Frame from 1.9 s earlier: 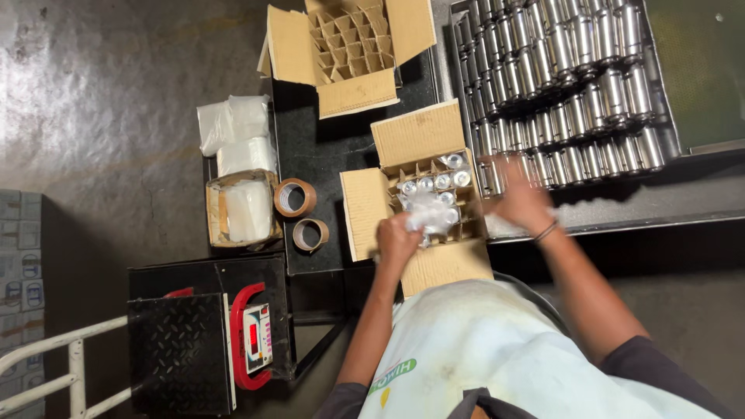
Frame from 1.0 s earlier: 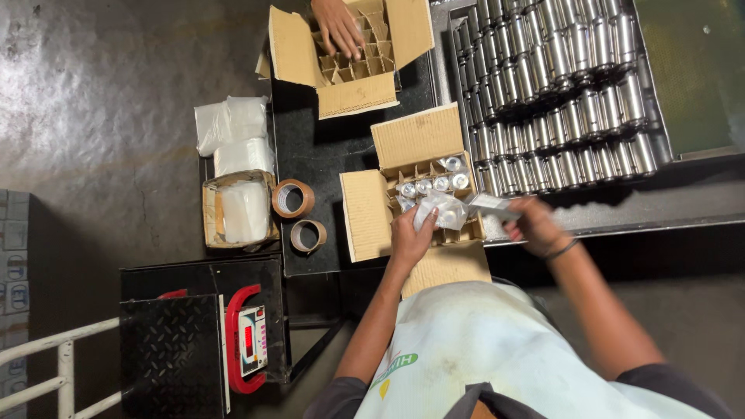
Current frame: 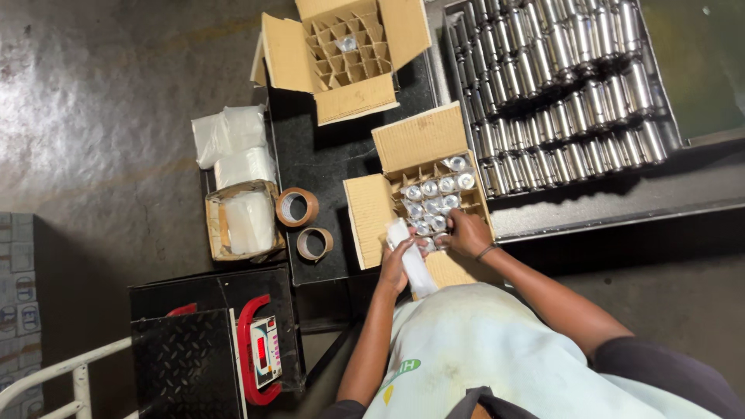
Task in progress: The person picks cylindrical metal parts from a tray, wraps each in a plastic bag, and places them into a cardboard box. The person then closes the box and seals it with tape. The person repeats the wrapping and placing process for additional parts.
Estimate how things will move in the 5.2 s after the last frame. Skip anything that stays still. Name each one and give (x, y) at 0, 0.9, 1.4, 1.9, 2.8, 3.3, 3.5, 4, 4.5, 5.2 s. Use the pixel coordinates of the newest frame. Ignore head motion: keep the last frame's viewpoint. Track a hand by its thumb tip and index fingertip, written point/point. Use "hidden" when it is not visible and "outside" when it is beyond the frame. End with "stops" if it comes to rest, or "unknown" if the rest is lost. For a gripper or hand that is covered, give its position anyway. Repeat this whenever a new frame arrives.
steel cylindrical part: hidden hidden (606, 99) (519, 199) (476, 210) (459, 215) (452, 216) (458, 216) (483, 226) (487, 232)
clear plastic bag: hidden (456, 217) (459, 220) (468, 212) (436, 186) (420, 205) (425, 203) (440, 208) (480, 222) (467, 236)
thin bunch of plastic bags: (410, 256) (455, 262) (441, 220) (449, 212) (447, 240) (430, 224) (429, 224) (450, 221) (453, 240) (415, 259)
left hand: (410, 238)/(414, 233) (470, 223)/(469, 221) (449, 224)/(441, 221) (457, 216)/(451, 211) (446, 245)/(453, 229) (445, 223)/(438, 224) (446, 223)/(434, 225) (451, 226)/(452, 214) (467, 233)/(471, 232) (423, 234)/(427, 237)
right hand: (442, 238)/(457, 224) (482, 225)/(471, 199) (571, 124)/(619, 99) (537, 181)/(519, 201) (498, 201)/(479, 218) (475, 208)/(467, 224) (467, 214)/(471, 231) (470, 213)/(470, 204) (485, 203)/(482, 206) (479, 243)/(480, 222)

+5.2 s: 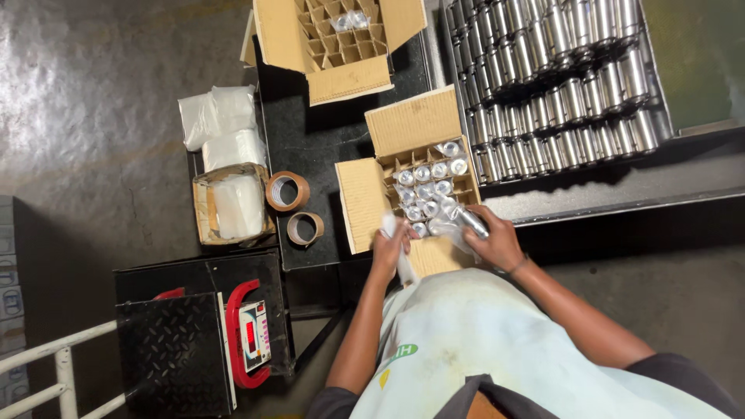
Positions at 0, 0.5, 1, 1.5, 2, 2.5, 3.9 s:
steel cylindrical part: (471, 221) (452, 225) (454, 224) stops
steel cylindrical part: hidden hidden hidden hidden (607, 91) (460, 208) hidden
clear plastic bag: hidden hidden (439, 212) (475, 215) (460, 196) (426, 192) hidden
thin bunch of plastic bags: (398, 247) (399, 246) (433, 234) (450, 195) (436, 204) (454, 220) (398, 250)
left hand: (407, 222)/(411, 225) (400, 229)/(399, 216) (431, 213)/(433, 204) (466, 203)/(460, 205) (448, 208)/(438, 205) (452, 218)/(454, 201) (412, 242)/(416, 230)
right hand: (462, 232)/(464, 211) (443, 233)/(457, 222) (449, 208)/(453, 209) (480, 215)/(484, 201) (564, 112)/(597, 101) (468, 220)/(465, 198) (399, 218)/(395, 207)

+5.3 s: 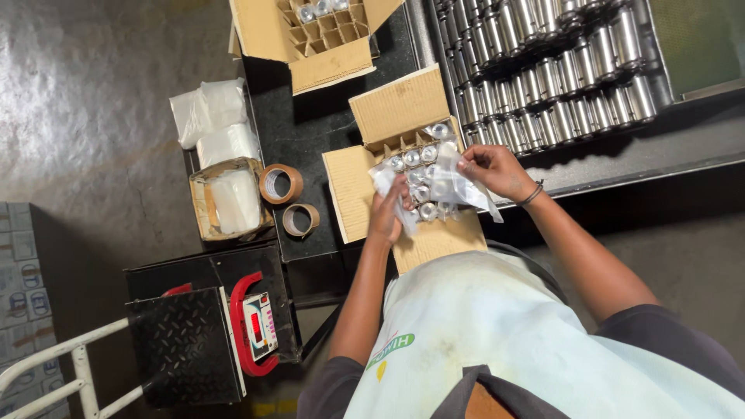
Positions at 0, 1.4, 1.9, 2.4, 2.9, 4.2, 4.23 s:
steel cylindrical part: hidden (426, 198) (376, 182) (381, 185) hidden hidden hidden
clear plastic bag: (459, 184) (420, 204) (377, 186) (381, 187) hidden hidden hidden
thin bunch of plastic bags: (393, 196) (394, 199) (358, 239) (377, 228) (404, 200) (418, 165) (418, 164)
left hand: (402, 180)/(408, 177) (406, 194)/(405, 186) (359, 217)/(359, 213) (374, 209)/(378, 200) (400, 183)/(396, 169) (433, 166)/(431, 161) (431, 166)/(431, 163)
right hand: (459, 166)/(460, 169) (428, 189)/(423, 184) (369, 204)/(366, 196) (379, 195)/(376, 184) (425, 182)/(431, 173) (482, 157)/(485, 166) (482, 158)/(485, 166)

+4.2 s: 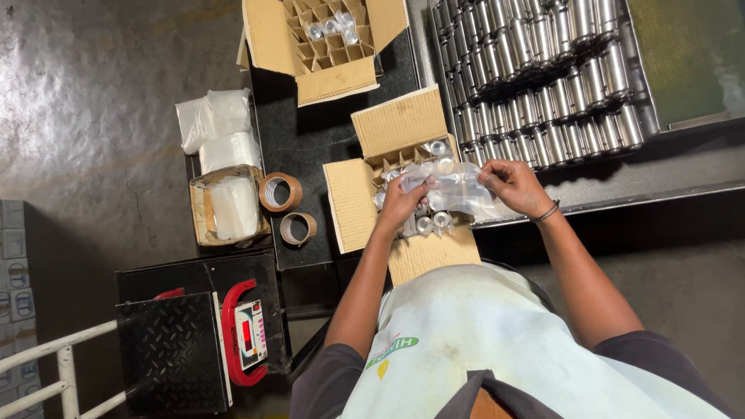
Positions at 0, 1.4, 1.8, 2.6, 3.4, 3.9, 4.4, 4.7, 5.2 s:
steel cylindrical part: hidden hidden (572, 138) (440, 187) (376, 182) stops
clear plastic bag: (463, 191) (440, 210) (420, 188) (425, 195) (376, 184) (377, 178) stops
thin bunch of plastic bags: (416, 180) (417, 201) (410, 204) (421, 219) (355, 236) (377, 223) (425, 168) (439, 163) (430, 205)
left hand: (429, 183)/(428, 180) (445, 207)/(444, 203) (414, 209)/(405, 191) (419, 227)/(422, 212) (343, 228)/(347, 218) (357, 210)/(366, 197) (399, 187)/(401, 179) (422, 189)/(425, 186) (433, 191)/(435, 203)
right hand: (478, 177)/(480, 185) (449, 200)/(442, 174) (536, 155)/(568, 139) (445, 198)/(447, 195) (360, 198)/(357, 197) (379, 230)/(380, 215) (435, 168)/(434, 169) (447, 161)/(448, 165) (428, 206)/(422, 189)

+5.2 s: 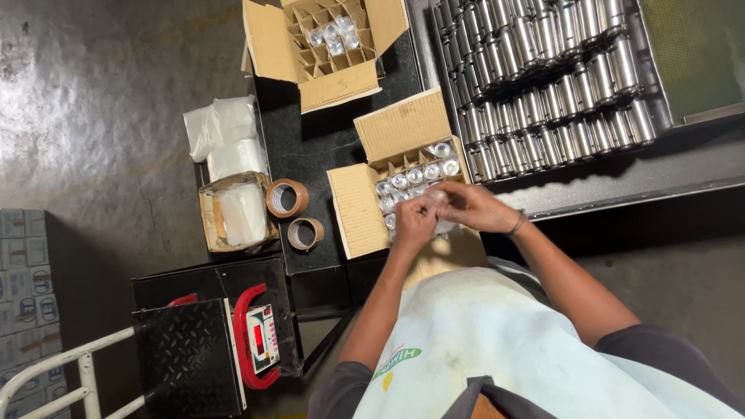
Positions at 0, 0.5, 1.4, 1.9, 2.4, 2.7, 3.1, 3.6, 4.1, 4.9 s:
steel cylindrical part: (624, 63) (623, 64) (430, 195) (376, 162) stops
thin bunch of plastic bags: (438, 209) (413, 187) (415, 196) (376, 162) stops
white stack of plastic bags: (243, 214) (243, 214) (243, 214) (243, 214) (243, 214) (243, 214) (243, 214) (243, 214) (239, 198) (243, 192)
left hand: (441, 197)/(442, 209) (404, 201)/(400, 208) (366, 220)/(378, 228) (356, 234)/(365, 242) (248, 220)/(245, 220) (245, 207)/(227, 191) (226, 200)/(222, 198) (226, 193)/(225, 186) (246, 195)/(224, 197) (241, 194)/(233, 193)
right hand: (435, 213)/(428, 195) (598, 93)/(641, 74) (419, 205)/(417, 186) (397, 168)/(395, 145) (377, 190)/(377, 181) (372, 183)/(373, 177) stops

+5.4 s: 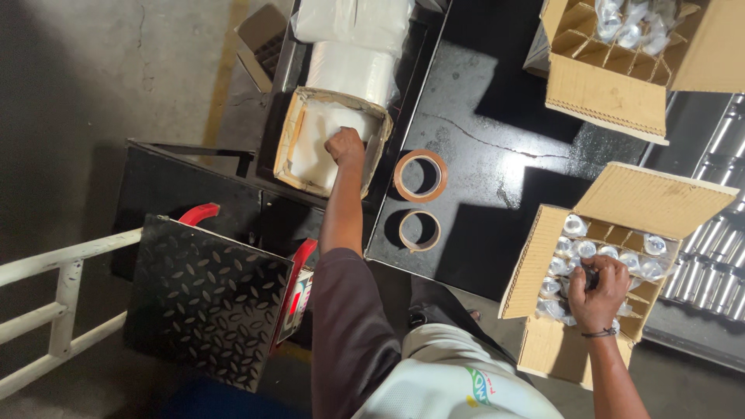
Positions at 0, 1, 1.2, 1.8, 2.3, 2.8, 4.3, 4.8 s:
white stack of plastic bags: (345, 130) (349, 137) (364, 146) (574, 319) (610, 383) (606, 376) (577, 327) (587, 353)
left hand: (355, 135)/(350, 135) (350, 148)/(341, 145) (372, 162)/(364, 158) (592, 383)/(601, 353) outside/(637, 374) (605, 390)/(616, 364) (651, 338)/(645, 322) outside
right hand: (579, 269)/(587, 262) (579, 275)/(586, 273) (579, 278)/(586, 274) (621, 347)/(622, 328) outside/(684, 384) outside/(689, 397) outside/(689, 418) (602, 393)/(598, 390)

